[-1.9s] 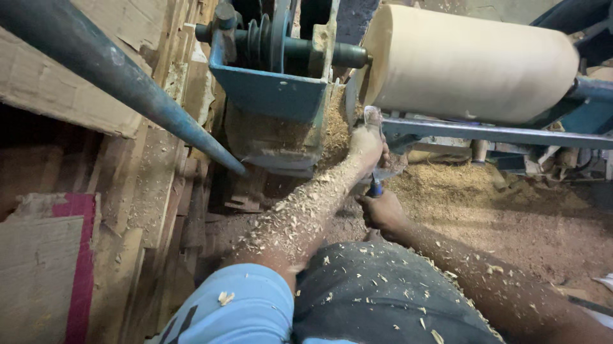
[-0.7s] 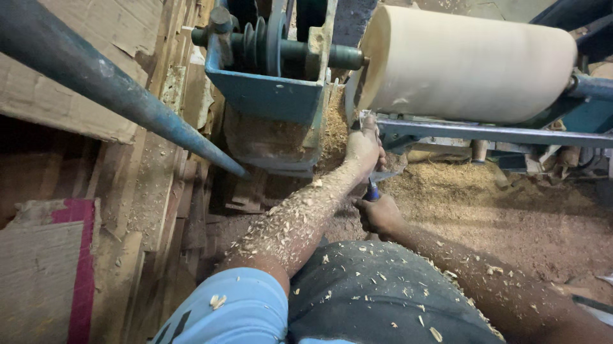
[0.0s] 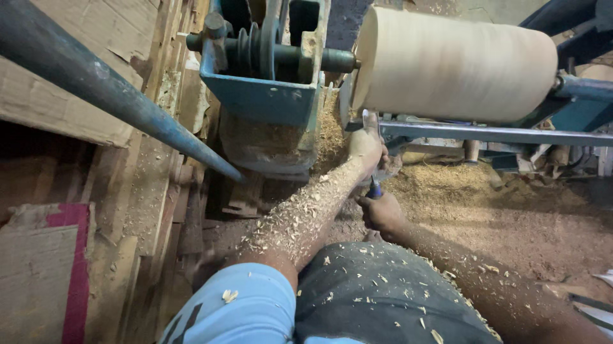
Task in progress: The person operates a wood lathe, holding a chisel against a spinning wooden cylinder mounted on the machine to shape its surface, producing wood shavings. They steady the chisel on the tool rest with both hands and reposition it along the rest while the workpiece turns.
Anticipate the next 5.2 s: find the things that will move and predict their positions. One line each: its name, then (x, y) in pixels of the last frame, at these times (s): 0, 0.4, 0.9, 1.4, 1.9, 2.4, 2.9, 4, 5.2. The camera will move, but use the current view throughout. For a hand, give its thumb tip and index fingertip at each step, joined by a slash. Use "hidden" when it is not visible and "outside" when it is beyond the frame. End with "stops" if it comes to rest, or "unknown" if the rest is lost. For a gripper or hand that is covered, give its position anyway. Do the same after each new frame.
steel chisel with blue handle: (374, 174) (380, 175) (387, 175) (381, 174) (374, 174) (365, 174) (368, 175) (372, 175) (382, 175)
left hand: (371, 116)/(381, 144) (378, 115)/(387, 145) (388, 118)/(393, 147) (383, 116)/(389, 146) (376, 114)/(381, 144) (364, 114)/(373, 141) (365, 115)/(374, 144) (370, 113)/(379, 139) (382, 116)/(390, 144)
right hand: (357, 200)/(365, 206) (364, 201)/(372, 208) (369, 203)/(378, 211) (363, 201)/(373, 209) (357, 200)/(365, 208) (351, 199)/(360, 207) (352, 201)/(363, 210) (356, 200)/(365, 210) (366, 201)/(374, 209)

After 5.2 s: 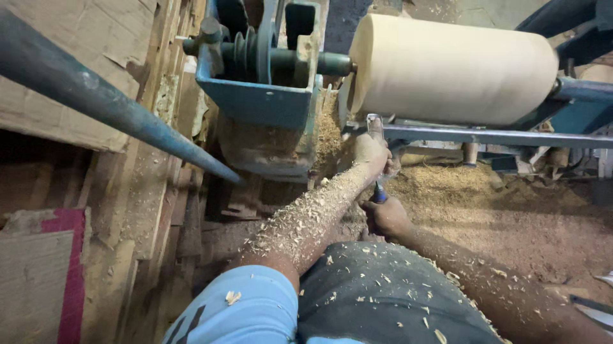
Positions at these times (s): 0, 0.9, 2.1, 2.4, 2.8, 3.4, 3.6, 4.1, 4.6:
steel chisel with blue handle: (378, 178) (395, 181) (374, 181) (371, 180) (365, 179) (370, 180) (374, 181) (384, 182) (395, 184)
left hand: (377, 119)/(386, 147) (375, 148)/(381, 167) (369, 127)/(379, 146) (366, 122)/(377, 144) (360, 120)/(371, 145) (368, 122)/(378, 145) (374, 123)/(383, 146) (383, 123)/(392, 150) (396, 126)/(403, 152)
right hand: (362, 204)/(371, 212) (405, 211)/(412, 210) (359, 207)/(369, 216) (354, 205)/(364, 214) (349, 204)/(357, 211) (353, 203)/(361, 212) (356, 204)/(364, 212) (366, 205)/(373, 212) (376, 207)/(383, 214)

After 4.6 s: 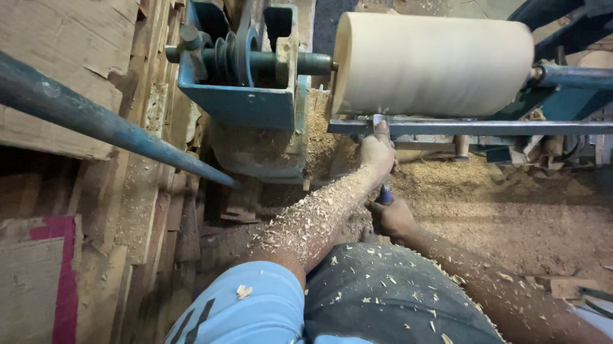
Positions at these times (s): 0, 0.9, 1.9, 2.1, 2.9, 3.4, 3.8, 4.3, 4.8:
steel chisel with blue handle: (385, 179) (386, 177) (363, 175) (360, 175) (349, 175) (353, 176) (363, 176) (379, 176) (392, 176)
left hand: (382, 121)/(391, 147) (382, 120)/(392, 145) (357, 116)/(369, 142) (353, 116)/(365, 139) (339, 116)/(352, 140) (344, 119)/(358, 143) (356, 119)/(369, 145) (371, 119)/(385, 143) (382, 127)/(393, 152)
right hand: (367, 203)/(375, 210) (369, 203)/(376, 211) (347, 199)/(357, 206) (344, 199)/(352, 206) (336, 202)/(344, 208) (340, 201)/(349, 208) (348, 201)/(356, 208) (363, 202)/(372, 207) (382, 204)/(388, 211)

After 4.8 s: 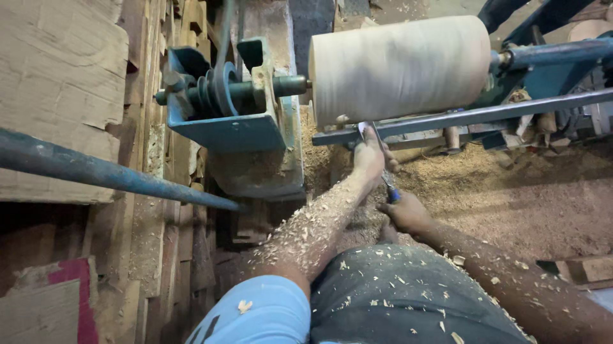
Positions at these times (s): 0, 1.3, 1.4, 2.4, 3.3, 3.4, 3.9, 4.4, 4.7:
steel chisel with blue handle: (386, 177) (387, 181) (389, 180) (404, 178) (372, 182) (367, 183) (359, 184) (371, 181) (381, 183)
left hand: (368, 131)/(383, 153) (368, 125)/(384, 146) (374, 124)/(389, 145) (394, 119)/(405, 144) (357, 125)/(371, 147) (353, 126)/(366, 148) (342, 127)/(357, 147) (356, 125)/(370, 147) (368, 124)/(380, 148)
right hand: (381, 206)/(389, 211) (375, 207)/(387, 210) (377, 208)/(388, 212) (391, 205)/(402, 214) (361, 210)/(374, 214) (357, 210)/(369, 213) (349, 210)/(364, 215) (361, 208)/(373, 213) (369, 208)/(383, 208)

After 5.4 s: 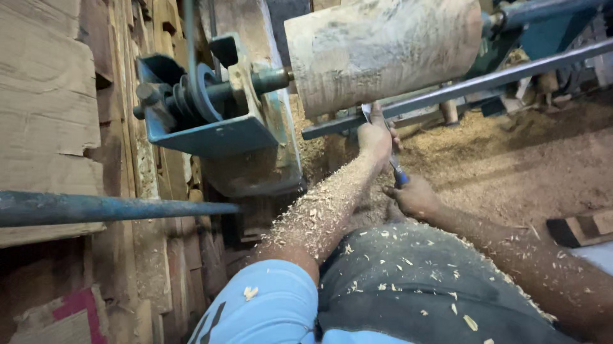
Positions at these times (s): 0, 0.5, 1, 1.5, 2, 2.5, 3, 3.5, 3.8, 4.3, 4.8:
steel chisel with blue handle: (394, 162) (417, 162) (405, 158) (394, 161) (386, 165) (376, 166) (369, 166) (355, 168) (353, 170) (349, 170) (348, 166)
left hand: (374, 102)/(390, 125) (387, 127)/(406, 155) (377, 112)/(400, 130) (374, 107)/(392, 129) (366, 109)/(385, 131) (354, 111)/(372, 133) (345, 114)/(364, 134) (331, 118)/(351, 133) (325, 117)/(345, 133) (321, 118)/(343, 136) (319, 118)/(339, 133)
right hand: (385, 190)/(399, 194) (428, 190)/(442, 193) (400, 192)/(411, 190) (385, 192)/(400, 194) (377, 193)/(392, 195) (367, 194)/(383, 198) (362, 195)/(377, 198) (351, 197)/(366, 200) (349, 198)/(360, 197) (346, 198)/(356, 199) (343, 196)/(351, 196)

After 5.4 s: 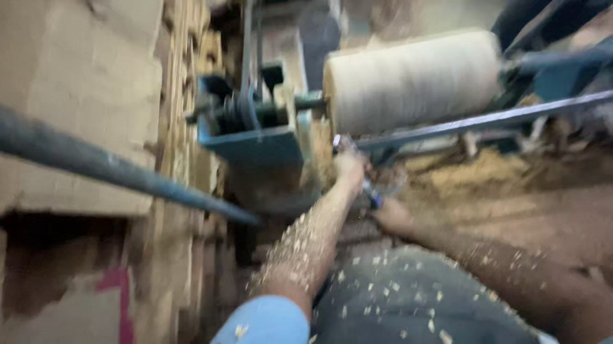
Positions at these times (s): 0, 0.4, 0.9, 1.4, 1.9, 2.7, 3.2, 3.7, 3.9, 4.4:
steel chisel with blue handle: (365, 184) (373, 189) (381, 189) (373, 191) (369, 189) (366, 190) (365, 191) (377, 190) (381, 189) (389, 185)
left hand: (359, 149)/(365, 155) (351, 137)/(369, 156) (362, 136)/(378, 157) (352, 137)/(369, 157) (347, 138)/(364, 158) (346, 137)/(362, 158) (346, 139)/(361, 159) (357, 136)/(373, 159) (360, 135)/(376, 156) (368, 132)/(385, 155)
right hand: (364, 214)/(376, 218) (367, 216)/(375, 214) (372, 216)/(384, 220) (365, 217)/(377, 220) (362, 217)/(376, 219) (356, 218)/(369, 224) (357, 218)/(371, 222) (367, 218)/(380, 221) (371, 218)/(385, 219) (381, 215)/(395, 221)

